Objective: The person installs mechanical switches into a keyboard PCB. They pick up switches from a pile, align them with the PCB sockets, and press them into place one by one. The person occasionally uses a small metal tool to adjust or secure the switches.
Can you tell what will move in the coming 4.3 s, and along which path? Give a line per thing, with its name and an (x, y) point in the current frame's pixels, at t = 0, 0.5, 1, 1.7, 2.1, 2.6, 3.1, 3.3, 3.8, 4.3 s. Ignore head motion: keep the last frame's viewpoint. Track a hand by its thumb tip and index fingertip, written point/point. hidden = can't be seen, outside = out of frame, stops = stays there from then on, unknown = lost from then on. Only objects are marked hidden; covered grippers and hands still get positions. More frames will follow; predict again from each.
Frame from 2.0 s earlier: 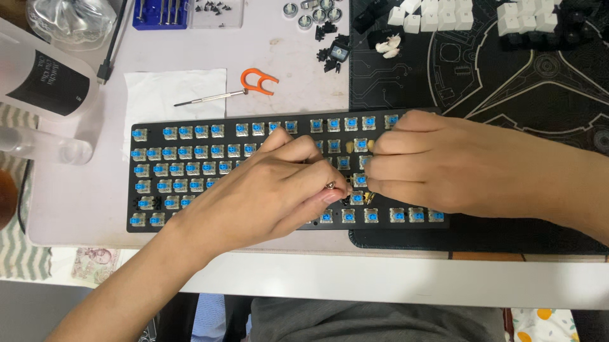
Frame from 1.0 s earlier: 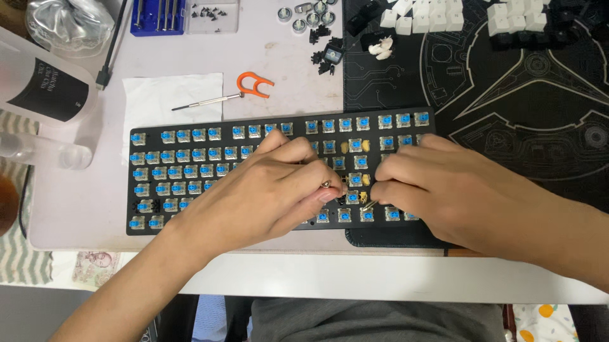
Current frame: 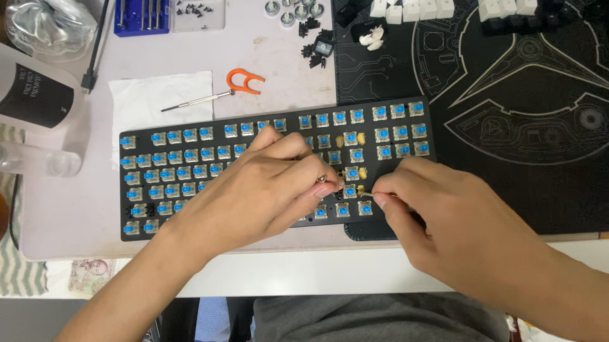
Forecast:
left hand: (332, 190)/(321, 187) (331, 191)/(322, 186) (330, 191)/(323, 186) (329, 191)/(326, 187) (333, 196)/(330, 192) (334, 191)/(327, 190) (334, 195)/(331, 193) (333, 195)/(334, 190) (328, 195)/(324, 195) (333, 197)/(338, 188)

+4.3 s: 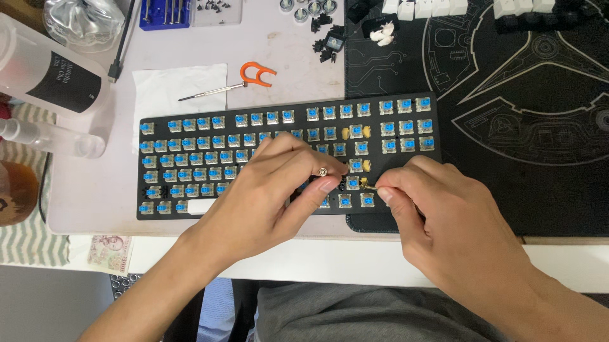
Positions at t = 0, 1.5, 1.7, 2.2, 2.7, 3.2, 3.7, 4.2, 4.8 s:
small metal precision screwdriver: (324, 173) (321, 174) (321, 172) (302, 181) (313, 192) (322, 193) (325, 186) (329, 191) hidden
left hand: (332, 184)/(338, 177) (326, 185)/(333, 184) (325, 184)/(332, 183) (315, 190)/(309, 191) (308, 198)/(326, 183) (312, 199)/(339, 187) (286, 168)/(316, 185) (292, 175)/(320, 191) (295, 195)/(315, 204)
right hand: (391, 194)/(381, 195) (392, 189)/(383, 198) (392, 190)/(384, 201) (390, 189)/(381, 195) (389, 194)/(381, 203) (394, 197)/(385, 204) stops

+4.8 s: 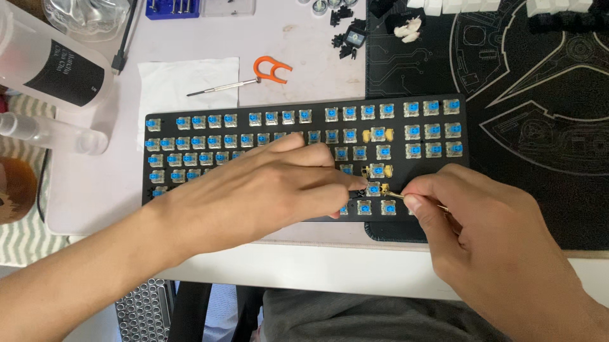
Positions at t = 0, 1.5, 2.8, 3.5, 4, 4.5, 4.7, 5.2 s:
small metal precision screwdriver: hidden (350, 195) (356, 190) (260, 198) (402, 126) (446, 129) (462, 123) (494, 113)
thin yellowish grease applicator stick: (400, 197) (392, 196) (432, 173) (529, 109) (501, 103) stops
left hand: (316, 197)/(338, 207) (314, 197)/(306, 207) (349, 194)/(329, 191) (266, 201)/(227, 210) (420, 145)/(403, 145) (368, 225)/(361, 177) (367, 218)/(359, 175) (366, 215)/(356, 179)
right hand: (416, 203)/(409, 209) (410, 209)/(403, 202) (423, 182)/(409, 170) (522, 114)/(512, 101) (385, 189)/(405, 193) (450, 157)/(435, 142) (469, 157)/(459, 137) (486, 143)/(474, 126)

